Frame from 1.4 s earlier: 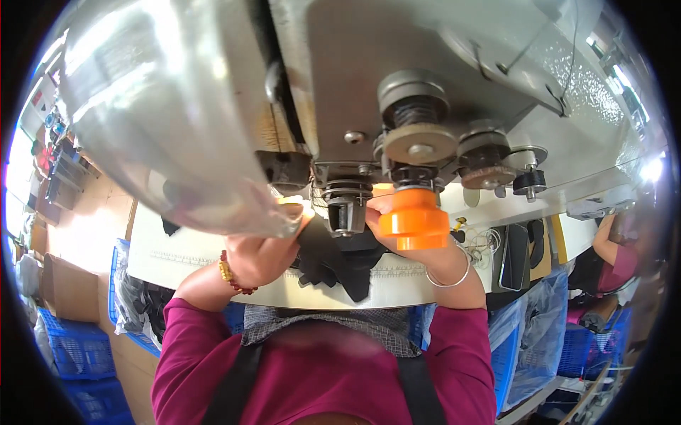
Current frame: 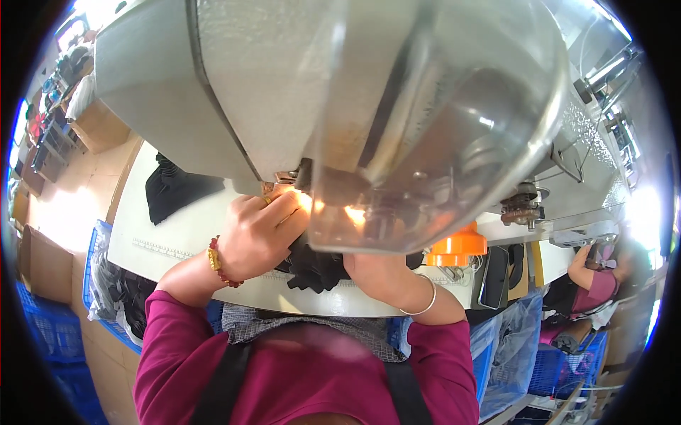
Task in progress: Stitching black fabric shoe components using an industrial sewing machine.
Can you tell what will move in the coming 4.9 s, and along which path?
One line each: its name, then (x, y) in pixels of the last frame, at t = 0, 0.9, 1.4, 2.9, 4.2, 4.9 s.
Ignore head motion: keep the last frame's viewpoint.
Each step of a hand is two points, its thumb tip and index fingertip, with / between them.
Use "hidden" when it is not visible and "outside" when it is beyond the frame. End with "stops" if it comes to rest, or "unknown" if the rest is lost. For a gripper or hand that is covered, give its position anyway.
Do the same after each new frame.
black fabric shoe piece: (317, 255) (333, 267) (319, 249) (319, 240) hidden hidden
left hand: (286, 227)/(298, 215) (300, 233)/(307, 221) (309, 220)/(301, 202) (296, 230)/(309, 220) (294, 232)/(306, 216) (298, 211)/(305, 206)
right hand: (349, 238)/(340, 219) (351, 248)/(347, 237) (346, 249)/(336, 232) (344, 229)/(342, 210) (354, 229)/(358, 225) (342, 232)/(336, 217)

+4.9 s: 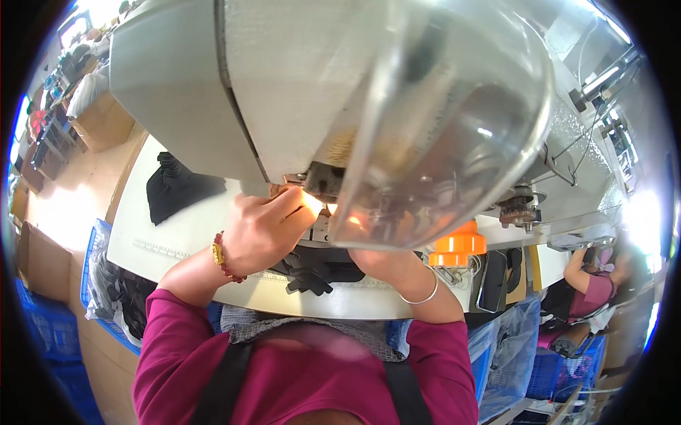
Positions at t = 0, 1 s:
right hand: (342, 237)/(337, 221) (349, 221)/(339, 203)

